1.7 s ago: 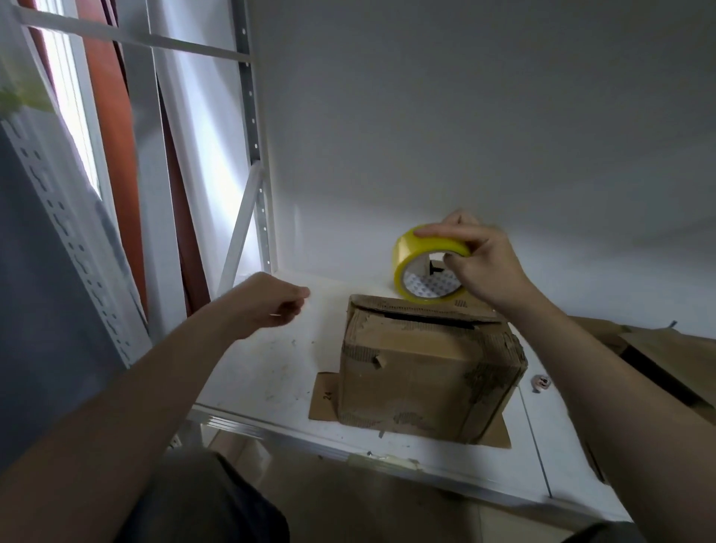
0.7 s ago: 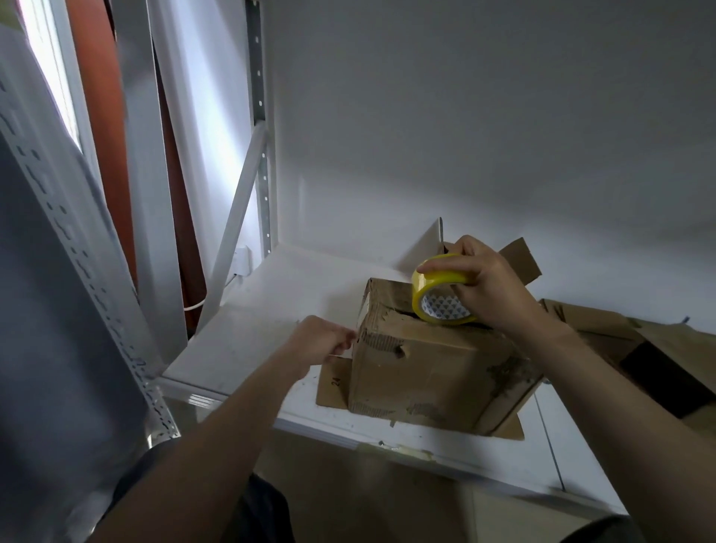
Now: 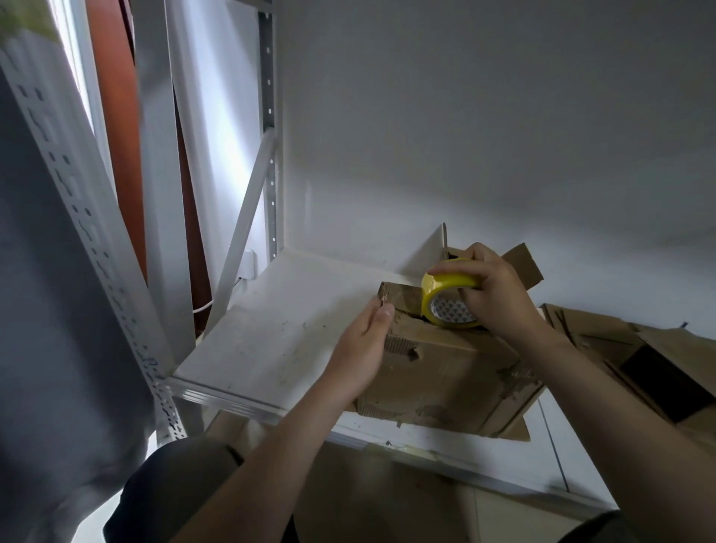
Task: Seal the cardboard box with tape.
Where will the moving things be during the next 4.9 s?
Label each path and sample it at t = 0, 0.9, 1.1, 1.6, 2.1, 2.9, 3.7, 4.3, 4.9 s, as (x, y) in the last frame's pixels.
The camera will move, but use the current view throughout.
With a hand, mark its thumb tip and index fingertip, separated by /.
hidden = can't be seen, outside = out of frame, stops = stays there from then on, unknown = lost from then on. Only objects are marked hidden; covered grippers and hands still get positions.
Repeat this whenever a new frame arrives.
yellow tape roll: (453, 296) (469, 295) (471, 295) (484, 298) (530, 305) (474, 301) (568, 334) (542, 366) (548, 343)
large worn cardboard box: (447, 364) (458, 364) (460, 365) (464, 366) (468, 362) (414, 360) stops
left hand: (389, 305)/(383, 289) (431, 317)/(402, 282) (434, 326)/(399, 282) (424, 324)/(397, 287) (428, 323)/(397, 283) (379, 310)/(356, 272) (371, 308)/(351, 272) stops
right hand: (460, 289)/(430, 270) (464, 284)/(449, 253) (476, 298)/(475, 251) (491, 293)/(465, 262) (538, 315)/(545, 272) (486, 307)/(496, 264) (547, 312)/(512, 311) (541, 361)/(507, 343) (552, 345)/(522, 320)

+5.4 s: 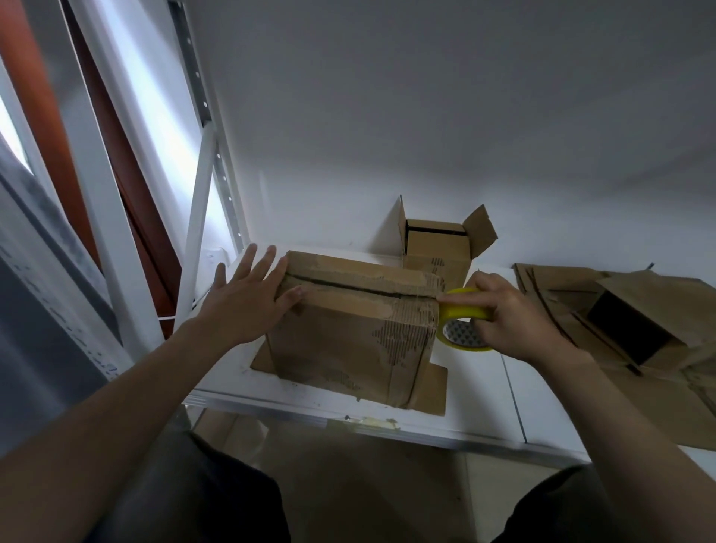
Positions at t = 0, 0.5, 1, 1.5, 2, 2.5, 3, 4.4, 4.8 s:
yellow tape roll: (467, 320) (464, 323) (457, 331) (366, 371) (366, 371) (326, 360) (333, 404) (323, 376) (323, 374)
large worn cardboard box: (354, 329) (350, 327) (346, 320) (345, 314) (331, 309) (333, 306) stops
left hand: (298, 288)/(284, 254) (379, 310)/(353, 275) (429, 327)/(425, 287) (335, 322)/(363, 307) (306, 312)/(323, 303) (322, 327)/(313, 321) (339, 352)/(340, 366) (349, 376)/(309, 347) (334, 367)/(298, 357)
right hand: (476, 318)/(437, 294) (476, 321)/(435, 296) (456, 332)/(431, 291) (390, 301)/(370, 296) (334, 297)/(321, 289) (324, 314)/(324, 297) (321, 317)/(322, 293) (486, 360)/(500, 349) (492, 346)/(498, 345)

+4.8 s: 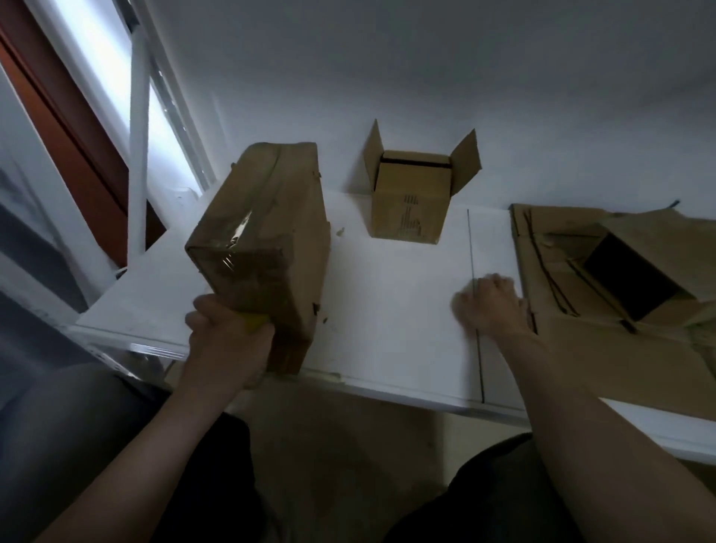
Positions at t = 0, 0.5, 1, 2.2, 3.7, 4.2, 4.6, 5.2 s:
yellow tape roll: (255, 325) (259, 324) (258, 327) (258, 354) (259, 369) (235, 364) (223, 352) (211, 359)
small white box cutter: (500, 283) (507, 282) (450, 279) (341, 309) (353, 327) (374, 321) stops
left hand: (267, 317)/(222, 305) (275, 319)/(232, 299) (276, 324)/(237, 302) (243, 316)/(247, 308) (248, 324)/(258, 328) (227, 324)/(233, 323) (206, 305)/(217, 308) (195, 317)/(214, 318)
right hand: (463, 297)/(473, 295) (470, 294)/(484, 290) (471, 292)/(467, 301) (335, 319)/(357, 322) (341, 331)/(359, 327) (347, 255)/(354, 248) (222, 244)/(226, 227) (240, 289)/(243, 226)

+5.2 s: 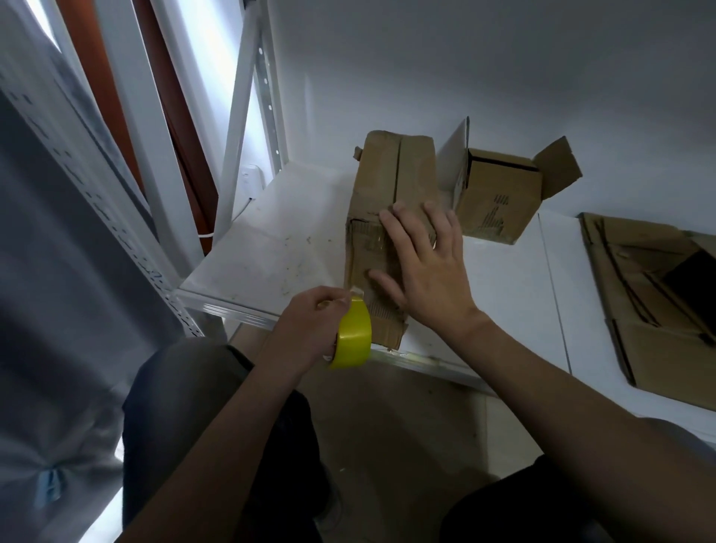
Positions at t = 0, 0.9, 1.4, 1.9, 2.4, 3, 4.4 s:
yellow tape roll: (351, 331) (405, 288) (483, 246) (498, 230) (459, 238) (459, 229) (451, 250)
large worn cardboard box: (388, 232) (392, 225) (392, 225) (392, 225) (392, 225) (401, 203) (400, 210)
left hand: (355, 292)/(361, 294) (373, 254)/(370, 263) (326, 204)/(322, 214) (318, 198)/(315, 203) (342, 201)/(349, 208) (404, 218)/(409, 192) (377, 208)/(387, 187)
right hand: (375, 270)/(391, 211) (385, 316)/(386, 266) (467, 275)/(454, 240) (478, 255)/(470, 230) (440, 252)/(434, 232) (438, 243)/(445, 221) (421, 222)/(415, 200)

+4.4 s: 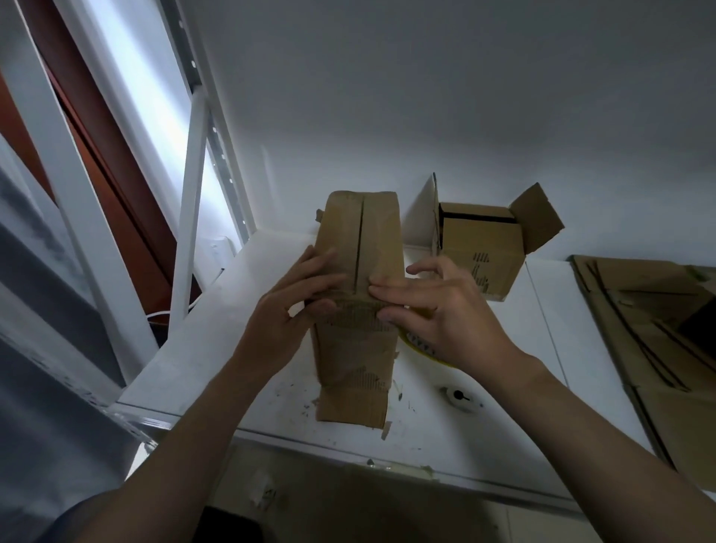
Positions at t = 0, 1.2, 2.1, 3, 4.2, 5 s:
yellow tape roll: (423, 343) (423, 343) (416, 324) (366, 342) (343, 331) (343, 321)
large worn cardboard box: (358, 298) (351, 280) (364, 263) (344, 272) (349, 254) (349, 254)
small white box cutter: (461, 397) (461, 397) (461, 397) (461, 397) (461, 397) (420, 345)
left hand: (332, 297)/(341, 271) (351, 307)/(326, 273) (394, 281)/(367, 281) (332, 289)/(323, 261) (328, 324)/(315, 323) (322, 306)/(312, 291)
right hand: (383, 312)/(375, 285) (374, 299)/(362, 269) (411, 286)/(418, 302) (362, 317)/(365, 327) (378, 323)/(374, 329) (421, 352)/(432, 345)

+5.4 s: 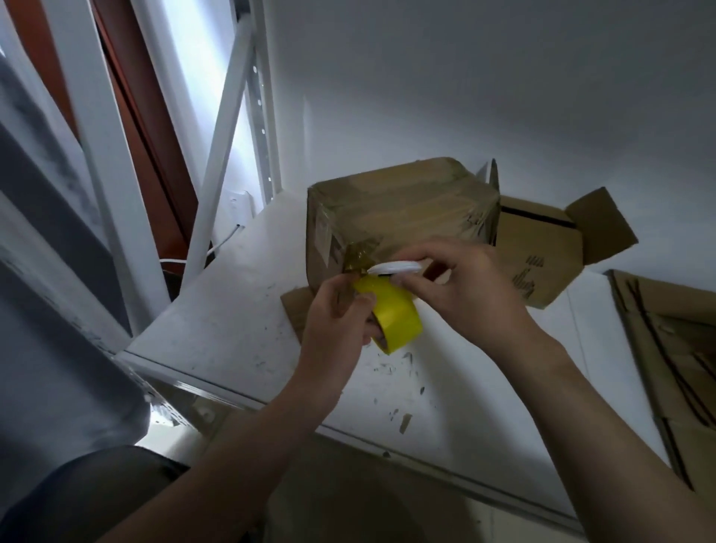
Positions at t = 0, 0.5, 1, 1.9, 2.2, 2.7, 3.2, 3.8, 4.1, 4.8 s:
yellow tape roll: (387, 313) (389, 325) (370, 335) (318, 329) (313, 323) (312, 319) (312, 323) (331, 325) (405, 342) (490, 310)
small white box cutter: (394, 268) (375, 275) (420, 261) (401, 339) stops
left hand: (366, 289)/(359, 271) (372, 301)/(366, 278) (364, 297)/(357, 286) (322, 275)/(321, 277) (308, 273)/(308, 266) (308, 269)/(306, 263) (310, 273)/(309, 270) (337, 291)/(326, 275) (403, 315)/(413, 300) (492, 292)/(500, 268)
right hand: (396, 277)/(391, 263) (375, 277)/(364, 269) (426, 265)/(419, 260) (411, 221)/(400, 206) (343, 240)/(342, 200) (335, 238)/(346, 192) (321, 221)/(352, 206) (376, 258)/(386, 191) (420, 315)/(414, 293) (500, 294)/(539, 239)

